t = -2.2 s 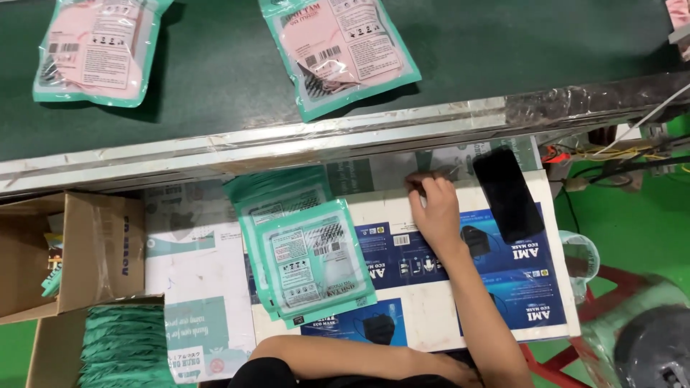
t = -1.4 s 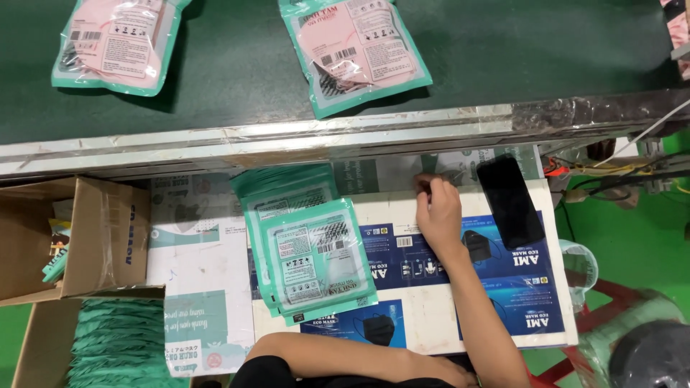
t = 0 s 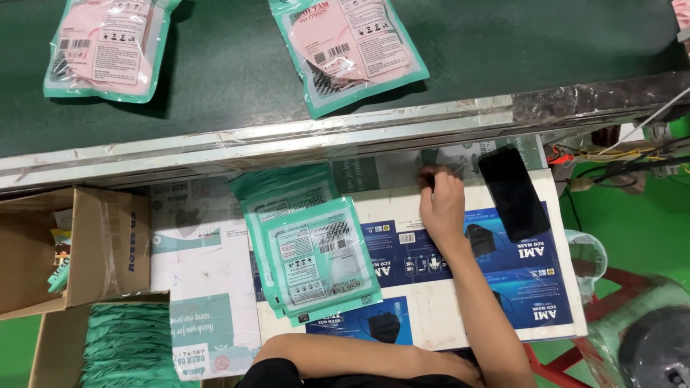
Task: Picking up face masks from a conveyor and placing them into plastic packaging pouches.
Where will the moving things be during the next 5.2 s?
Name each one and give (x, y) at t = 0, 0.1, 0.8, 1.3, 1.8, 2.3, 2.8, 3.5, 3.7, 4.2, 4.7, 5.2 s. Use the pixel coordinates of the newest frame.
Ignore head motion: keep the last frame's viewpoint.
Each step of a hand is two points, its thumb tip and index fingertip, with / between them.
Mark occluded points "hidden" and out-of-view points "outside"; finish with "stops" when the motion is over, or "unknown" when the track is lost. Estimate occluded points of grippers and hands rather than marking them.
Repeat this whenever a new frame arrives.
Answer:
left hand: outside outside/(488, 385) outside outside outside outside outside (485, 387)/(492, 383) (489, 387)/(492, 379) outside outside (489, 387)/(488, 377)
right hand: (429, 186)/(423, 175) (429, 186)/(424, 174) (425, 183)/(426, 167) (440, 180)/(433, 166) (434, 183)/(429, 167) (428, 187)/(423, 174) (436, 180)/(436, 168) (426, 185)/(420, 174) (427, 185)/(423, 173) (420, 188)/(416, 173) (424, 185)/(418, 173) (427, 184)/(424, 178)

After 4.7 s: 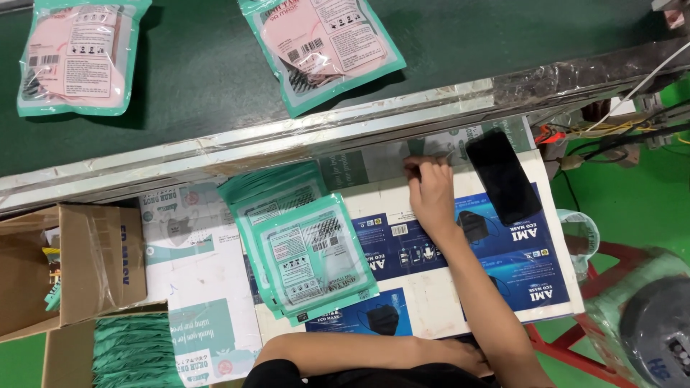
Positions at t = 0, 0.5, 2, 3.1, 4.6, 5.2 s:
left hand: (490, 374)/(495, 371) (495, 370)/(493, 360) (495, 377)/(495, 369) (486, 375)/(487, 371) (478, 376)/(485, 375) (488, 364)/(483, 360)
right hand: (413, 175)/(406, 164) (416, 175)/(413, 169) (419, 182)/(415, 179) (417, 177)/(418, 167) (465, 155)/(463, 155) (428, 156)/(435, 150)

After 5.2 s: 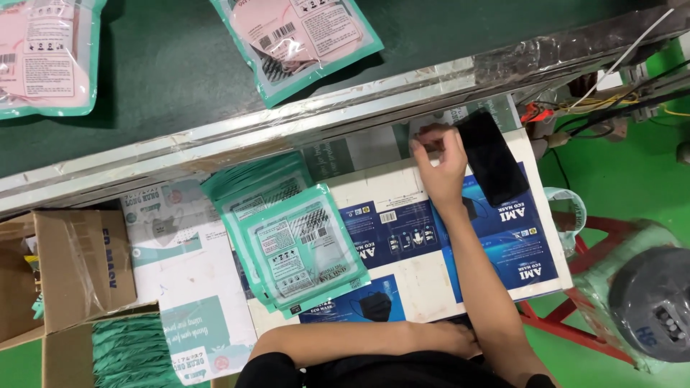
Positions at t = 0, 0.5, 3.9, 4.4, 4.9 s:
left hand: (482, 348)/(478, 344) (471, 356)/(486, 347) unknown
right hand: (417, 143)/(424, 137) (431, 139)/(437, 136) (449, 138)/(443, 139) (448, 141)/(448, 134) (444, 145)/(455, 122)

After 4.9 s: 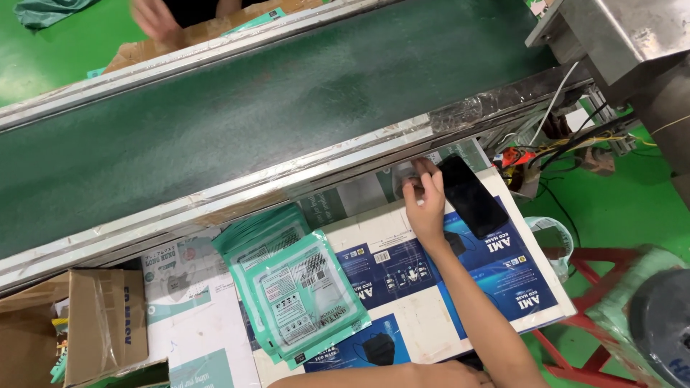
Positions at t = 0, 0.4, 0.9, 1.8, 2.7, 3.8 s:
right hand: (407, 183)/(412, 163) (412, 178)/(408, 174) (412, 178)/(409, 192) (401, 185)/(403, 197) (385, 196)/(389, 194) (388, 193)/(391, 199)

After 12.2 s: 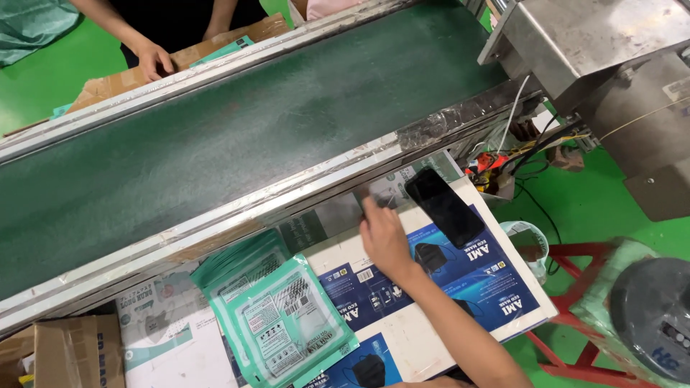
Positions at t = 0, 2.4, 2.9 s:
right hand: (363, 222)/(368, 195) (402, 190)/(389, 176) (400, 192)/(398, 187)

